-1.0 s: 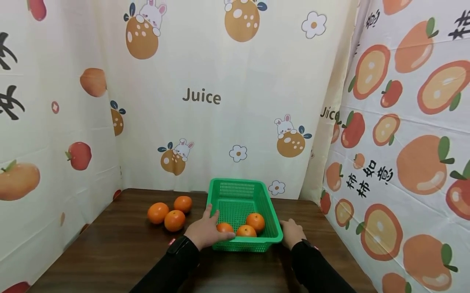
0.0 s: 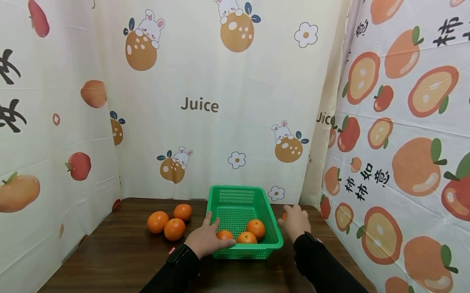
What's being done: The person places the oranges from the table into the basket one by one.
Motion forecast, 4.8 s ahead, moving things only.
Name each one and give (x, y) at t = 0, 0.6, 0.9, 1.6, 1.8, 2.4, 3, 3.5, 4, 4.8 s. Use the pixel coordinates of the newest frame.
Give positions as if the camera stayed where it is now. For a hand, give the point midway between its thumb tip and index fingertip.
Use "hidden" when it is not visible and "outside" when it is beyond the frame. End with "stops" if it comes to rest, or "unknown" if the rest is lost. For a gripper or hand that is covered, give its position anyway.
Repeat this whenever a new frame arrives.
small orange: (287, 216) hidden hidden hidden (268, 210) (264, 210) (262, 209) (260, 208) (259, 207) (256, 211)
right hand: (282, 218) (278, 218) (276, 214) (268, 216) (263, 214) (258, 211) (255, 211) (253, 211) (251, 211) (251, 207)

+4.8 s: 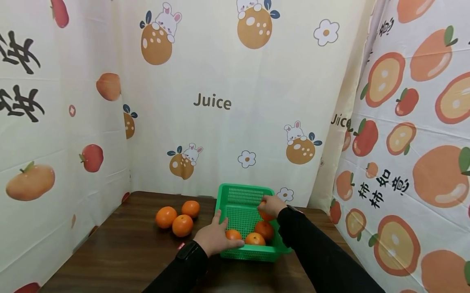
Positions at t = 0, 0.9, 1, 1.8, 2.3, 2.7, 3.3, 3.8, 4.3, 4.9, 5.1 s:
right hand: (261, 207) (259, 211) (260, 211) (260, 214) (258, 216) (257, 219) (256, 218) (261, 213) (267, 213) (271, 227) (271, 227)

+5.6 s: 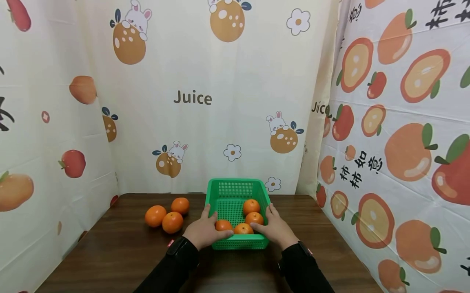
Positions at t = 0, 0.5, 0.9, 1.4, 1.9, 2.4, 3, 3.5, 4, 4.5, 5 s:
orange: (173, 222) (173, 222) (173, 222) (173, 222) (173, 222) (176, 220) (178, 226) (180, 228) stops
left hand: (224, 224) (225, 223) (222, 220) (187, 211) (179, 222) (177, 222) (182, 229) (186, 232) stops

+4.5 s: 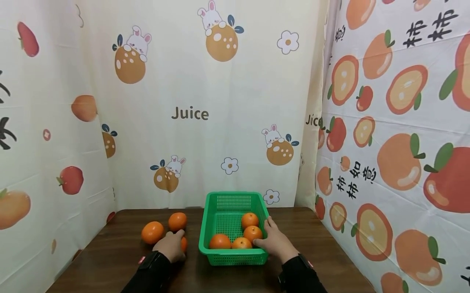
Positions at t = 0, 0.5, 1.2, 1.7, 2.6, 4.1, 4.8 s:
orange: (179, 244) (181, 245) (184, 227) (194, 216) (202, 213) (216, 209) (216, 206)
left hand: (183, 248) (185, 250) (187, 230) (198, 219) (206, 216) (222, 213) (222, 211)

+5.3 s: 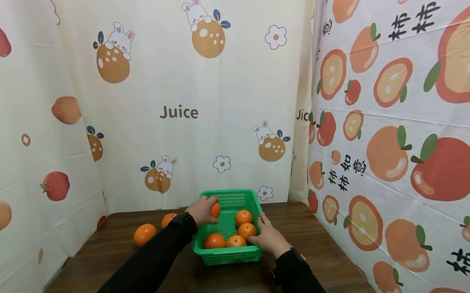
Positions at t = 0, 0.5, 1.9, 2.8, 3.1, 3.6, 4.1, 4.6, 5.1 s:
orange: (213, 210) (219, 215) (226, 213) (229, 215) (231, 216) (231, 218) (231, 219) stops
left hand: (218, 215) (224, 221) (231, 220) (233, 222) (234, 223) (234, 225) (234, 227) stops

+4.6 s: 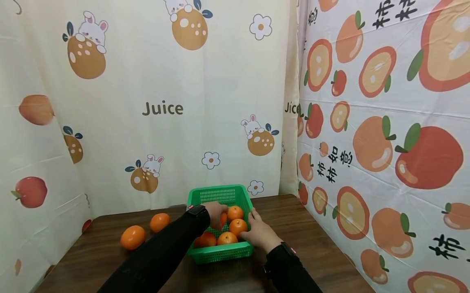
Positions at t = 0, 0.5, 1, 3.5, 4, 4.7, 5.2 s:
orange: (220, 218) (221, 220) (221, 223) hidden hidden (215, 230) (215, 230)

